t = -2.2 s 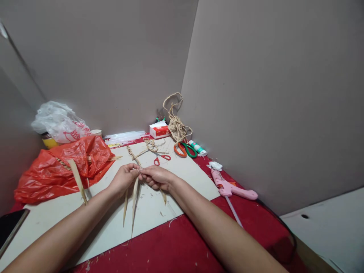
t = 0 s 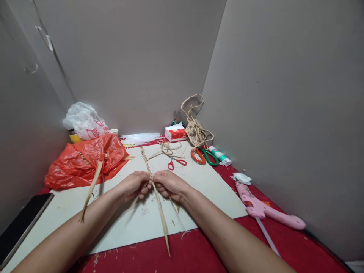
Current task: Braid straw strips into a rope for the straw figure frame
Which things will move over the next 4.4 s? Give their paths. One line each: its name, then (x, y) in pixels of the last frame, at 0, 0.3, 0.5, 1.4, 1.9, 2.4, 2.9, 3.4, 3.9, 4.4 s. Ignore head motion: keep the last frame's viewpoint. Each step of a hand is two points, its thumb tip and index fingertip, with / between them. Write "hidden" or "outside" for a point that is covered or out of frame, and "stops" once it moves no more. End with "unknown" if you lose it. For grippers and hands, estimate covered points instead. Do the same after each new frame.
left hand: (152, 180)/(152, 182) (152, 182)/(151, 183) (151, 181)/(151, 184) (152, 180)/(146, 184) (152, 177)/(146, 182) (151, 182)/(151, 185) (156, 187)/(157, 186) (145, 180)/(149, 179) (147, 182)/(152, 189) (152, 184)/(147, 189)
right hand: (150, 178)/(154, 183) (151, 182)/(156, 186) (153, 182)/(158, 186) (152, 194)/(152, 203) (151, 173)/(151, 181) (151, 179)/(155, 186) (149, 184)/(152, 194) (148, 182)/(148, 188) (151, 185)/(154, 193) (156, 183)/(159, 190)

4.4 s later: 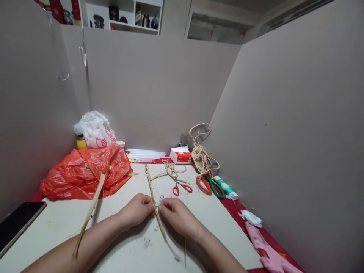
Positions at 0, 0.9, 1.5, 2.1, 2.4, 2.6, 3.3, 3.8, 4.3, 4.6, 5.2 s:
left hand: (157, 207)/(152, 213) (162, 203)/(153, 208) (154, 207)/(154, 217) (167, 226)/(164, 238) (156, 198)/(157, 203) (161, 205)/(160, 216) (159, 208)/(153, 216) (161, 209)/(155, 213) (162, 208)/(157, 212) (156, 211)/(153, 220) (168, 240)/(164, 247)
right hand: (161, 208)/(164, 217) (158, 197)/(159, 209) (159, 210)/(159, 218) (158, 209)/(161, 214) (159, 206)/(163, 213) (159, 207)/(161, 215) (163, 210)/(166, 220) (157, 226)/(165, 240) (158, 204)/(162, 218) (161, 212)/(162, 220) (158, 210)/(158, 216)

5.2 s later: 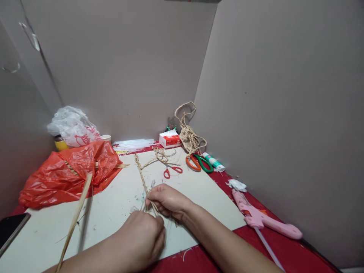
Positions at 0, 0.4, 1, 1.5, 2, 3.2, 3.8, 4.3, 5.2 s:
left hand: (160, 224)/(158, 230) (148, 188)/(150, 195) (148, 197)/(151, 201) (146, 197)/(149, 205) (150, 198)/(147, 204) (152, 196)/(148, 203) (146, 201)/(145, 211) (155, 236)/(155, 237) (147, 202)/(150, 210)
right hand: (148, 198)/(149, 204) (148, 193)/(151, 200) (149, 198)/(152, 203) (148, 199)/(150, 205) (153, 200)/(156, 206) (147, 193)/(153, 207) (149, 201)/(151, 209) (148, 204)/(148, 209) (150, 205)/(152, 212)

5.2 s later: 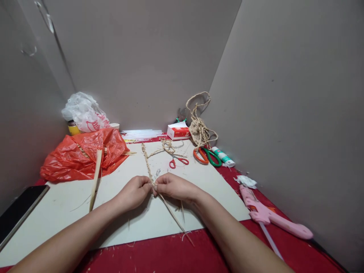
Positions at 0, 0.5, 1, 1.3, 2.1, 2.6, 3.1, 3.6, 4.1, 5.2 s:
left hand: (152, 186)/(154, 194) (155, 185)/(150, 193) (153, 187)/(149, 193) (156, 186)/(149, 191) (152, 187)/(153, 195) (150, 199)/(152, 196) (149, 177)/(150, 182) (153, 186)/(153, 193) (155, 187)/(148, 193) (157, 184)/(153, 189)

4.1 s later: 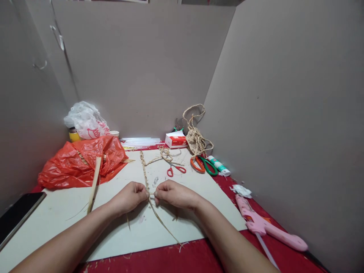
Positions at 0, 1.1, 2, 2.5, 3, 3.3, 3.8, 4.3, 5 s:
left hand: (152, 195)/(146, 201) (154, 192)/(150, 197) (154, 196)/(154, 199) (145, 197)/(142, 203) (146, 216)/(147, 213) (150, 207)/(145, 215) (153, 191)/(148, 201) (150, 193)/(147, 199) (148, 200)/(148, 203)
right hand: (156, 197)/(156, 205) (149, 208)/(150, 215) (150, 191)/(154, 204) (150, 197)/(148, 204) (149, 198)/(158, 203) (150, 197)/(153, 202) (150, 195)/(152, 202) (152, 198)/(153, 205) (122, 159)/(123, 160)

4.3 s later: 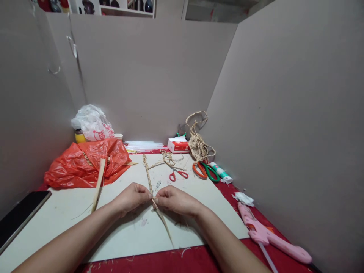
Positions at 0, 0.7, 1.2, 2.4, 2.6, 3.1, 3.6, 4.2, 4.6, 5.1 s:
straw braid with loose ends: (150, 181) (147, 185) (146, 188) (142, 176) (140, 175) (138, 172) (138, 172) (139, 174) (142, 173) (141, 171)
wide flat straw strip: (100, 184) (100, 184) (97, 177) (155, 234) (157, 230) (155, 231) (152, 233) stops
left hand: (154, 196)/(151, 202) (151, 203)/(151, 206) (152, 203)/(151, 204) (149, 188)/(147, 195) (148, 186)/(146, 192) (144, 182)/(144, 189) (145, 183)/(146, 187) (147, 185)/(148, 189) stops
right hand: (156, 201)/(156, 208) (126, 161)/(127, 162) (105, 157)/(108, 155) (146, 211)/(149, 211) (147, 211)/(150, 207) (150, 210)/(155, 216) (142, 200)/(148, 208) (148, 199)/(149, 196) (149, 204)/(151, 208) (150, 202)/(151, 212)

